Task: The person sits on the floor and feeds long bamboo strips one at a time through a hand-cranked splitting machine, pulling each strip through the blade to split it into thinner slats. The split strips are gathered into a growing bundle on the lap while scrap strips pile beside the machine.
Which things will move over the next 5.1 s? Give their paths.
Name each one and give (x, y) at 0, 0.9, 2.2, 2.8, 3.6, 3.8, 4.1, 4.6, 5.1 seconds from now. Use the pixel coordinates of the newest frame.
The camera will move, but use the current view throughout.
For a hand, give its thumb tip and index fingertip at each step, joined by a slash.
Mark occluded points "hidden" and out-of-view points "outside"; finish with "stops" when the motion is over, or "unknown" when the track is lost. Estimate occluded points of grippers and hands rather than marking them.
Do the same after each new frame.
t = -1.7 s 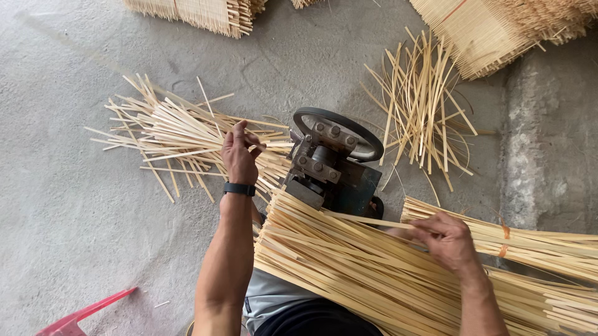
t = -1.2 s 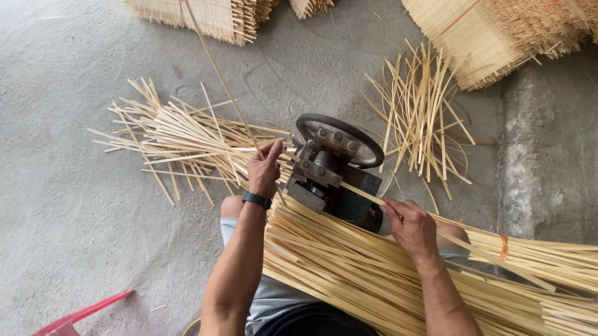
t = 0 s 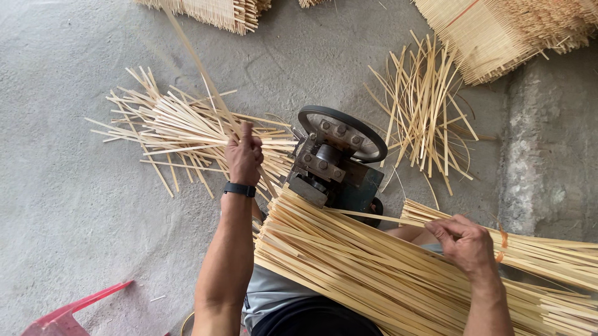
bunch of thin bamboo slats: (213, 89) (237, 97) (245, 91) (204, 94) (234, 100) (234, 94) (228, 95) (194, 97) (317, 115)
long bamboo strip: (444, 228) (276, 149) hidden hidden hidden hidden hidden hidden hidden
long bamboo strip: hidden hidden hidden (430, 243) (424, 222) (399, 209) (219, 103) hidden hidden
long bamboo strip: hidden hidden hidden hidden (424, 250) (422, 249) (422, 258) (393, 265) (398, 242)
left hand: (246, 121)/(251, 128) (274, 131)/(277, 132) (273, 125)/(283, 128) (238, 122)/(250, 123) (282, 135)/(282, 134) (276, 130)/(278, 133) (264, 123)/(269, 128) (222, 118)/(237, 120) (307, 197)/(316, 206)
right hand: (430, 229)/(432, 228) (368, 225)/(370, 224) (365, 229)/(368, 224) (409, 238)/(407, 236) (399, 214)/(401, 209) (400, 218)/(403, 207) (402, 256)/(408, 249) (399, 262)/(401, 246) (348, 189)/(349, 173)

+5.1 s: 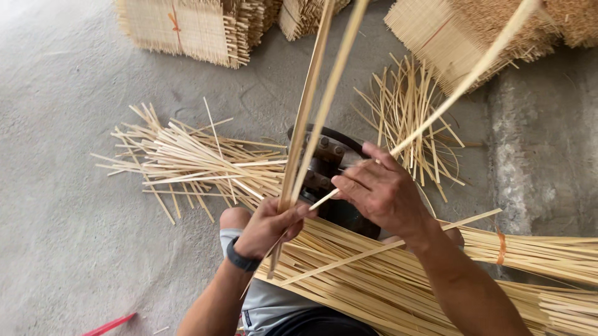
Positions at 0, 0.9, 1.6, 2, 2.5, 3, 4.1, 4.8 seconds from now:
bunch of thin bamboo slats: (304, 131) (256, 139) (402, 127) (169, 125) (184, 133) (193, 128) hidden (172, 131)
long bamboo strip: (392, 245) (392, 245) (392, 245) (392, 245) (395, 244) (425, 213) hidden hidden
long bamboo strip: (425, 126) (355, 132) (367, 228) (439, 224) hidden hidden hidden hidden
left hand: (300, 208)/(310, 216) (281, 206)/(293, 210) (330, 231)/(332, 237) (212, 173)/(230, 173) (224, 186)/(236, 186) (234, 178)/(246, 175) (264, 148)/(271, 151) (221, 148)/(236, 149)
right hand: (337, 196)/(337, 181) (414, 193)/(433, 158) (370, 234)/(365, 219) (420, 220)/(425, 216) (359, 266)/(363, 253) (413, 216)/(414, 211) (383, 222)/(385, 214) (372, 250)/(375, 242)

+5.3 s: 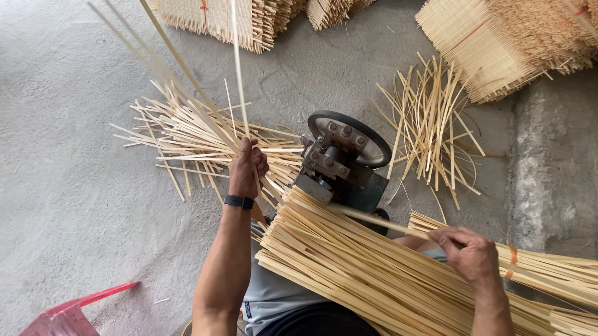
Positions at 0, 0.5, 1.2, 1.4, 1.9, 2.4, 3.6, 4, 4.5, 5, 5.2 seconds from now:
bunch of thin bamboo slats: (206, 112) (219, 119) (240, 121) (238, 116) (245, 117) (246, 117) (238, 120) (244, 120) (247, 121) stops
long bamboo strip: (444, 240) (439, 229) hidden hidden hidden hidden hidden hidden hidden hidden hidden
long bamboo strip: hidden hidden (413, 256) (443, 255) (422, 220) (222, 96) hidden hidden hidden hidden hidden
long bamboo strip: hidden hidden hidden hidden hidden hidden hidden hidden (455, 246) (442, 233) hidden
left hand: (244, 137)/(258, 140) (259, 148)/(261, 157) (275, 142)/(275, 153) (272, 138)/(274, 146) (286, 143)/(289, 144) (284, 136)/(291, 136) (269, 138)/(274, 143) (279, 141)/(281, 143) (280, 140)/(284, 143) stops
right hand: (435, 237)/(436, 238) (391, 215)/(398, 208) (380, 244)/(381, 240) (409, 246)/(408, 244) (392, 211)/(397, 204) (382, 244)/(384, 238) (437, 231)/(443, 228) (371, 236)/(377, 226) (414, 234)/(411, 234) (368, 223)/(369, 215) (372, 244)/(375, 236)

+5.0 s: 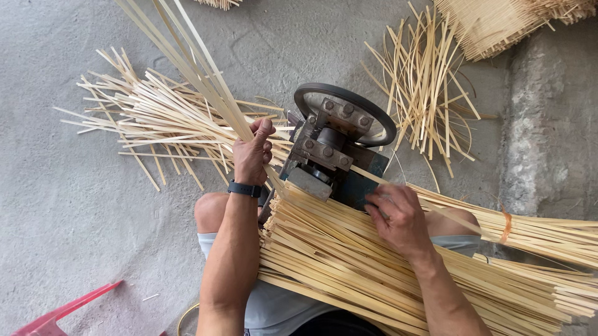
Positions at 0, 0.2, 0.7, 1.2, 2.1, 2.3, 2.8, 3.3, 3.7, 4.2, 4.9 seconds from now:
long bamboo strip: hidden hidden (422, 237) (475, 222) hidden hidden hidden hidden hidden hidden hidden
long bamboo strip: hidden hidden hidden hidden (419, 236) (423, 237) (475, 225) (452, 227) hidden hidden hidden
right hand: (366, 207)/(368, 198) (371, 228)/(374, 219) (382, 236)/(381, 235) (435, 209)/(438, 206) (382, 233)/(382, 231) (388, 233)/(387, 232) (436, 213)/(438, 209) (384, 203)/(385, 192) (375, 234)/(375, 232) (406, 225)/(408, 225) (366, 227)/(371, 217)

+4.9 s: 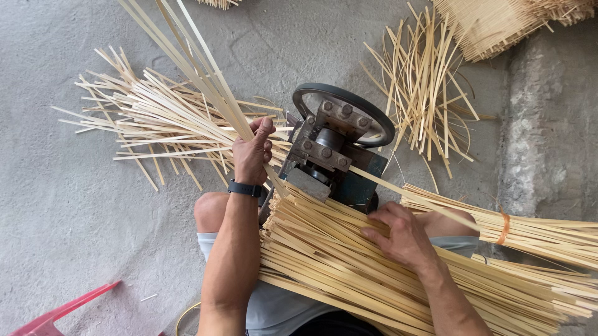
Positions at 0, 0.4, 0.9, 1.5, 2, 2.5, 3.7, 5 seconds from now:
bunch of thin bamboo slats: (221, 98) (220, 96) (223, 93) (225, 97) (178, 99) (214, 95) (250, 96) (200, 96)
long bamboo strip: hidden (459, 232) (429, 201) (167, 72) hidden hidden hidden hidden
long bamboo strip: hidden hidden hidden hidden (461, 236) (475, 216) hidden hidden
left hand: (265, 120)/(268, 120) (266, 121)/(269, 120) (269, 120)/(272, 121) (264, 115)/(272, 116) (229, 117)/(242, 115) (242, 115)/(258, 115) (279, 125)/(273, 125) (237, 113)/(244, 121)
right hand: (365, 227)/(369, 218) (415, 215)/(415, 218) (387, 187)/(388, 184) (379, 235)/(383, 229) (429, 237)/(426, 233) (429, 202)/(440, 204) (375, 230)/(380, 222) (450, 211)/(458, 207)

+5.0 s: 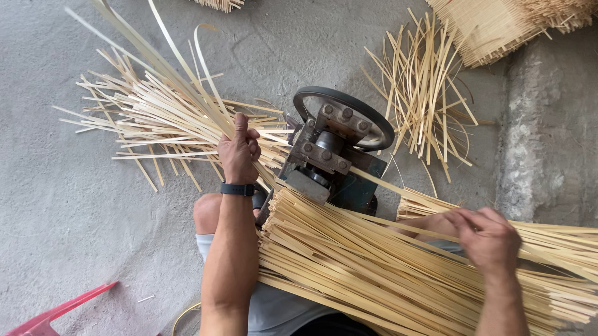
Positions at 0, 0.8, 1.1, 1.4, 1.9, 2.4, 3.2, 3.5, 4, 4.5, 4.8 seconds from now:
bunch of thin bamboo slats: (201, 98) (212, 99) (212, 97) (215, 99) (216, 101) (216, 100) (229, 96) (232, 98) (173, 99) (212, 96) (220, 97)
long bamboo strip: (472, 243) (453, 242) (479, 230) (464, 227) hidden hidden hidden hidden hidden hidden hidden
long bamboo strip: hidden hidden hidden hidden hidden (432, 246) (413, 202) (179, 75) hidden hidden hidden
left hand: (238, 116)/(245, 124) (248, 116)/(251, 123) (248, 116)/(250, 124) (251, 117)/(252, 124) (253, 118)/(254, 123) (253, 119)/(254, 124) (262, 118)/(269, 126) (262, 117)/(271, 122) (227, 119)/(240, 119) (249, 117)/(253, 119) (261, 119)/(261, 119)
right hand: (449, 216)/(456, 212) (396, 231)/(399, 222) (446, 225)/(449, 218) (405, 205)/(411, 195) (377, 230)/(379, 228) (398, 239)/(398, 237) (397, 203)/(404, 193) (381, 232)/(382, 228) (462, 233)/(462, 231) (457, 219)/(465, 214) (430, 219)/(434, 212)

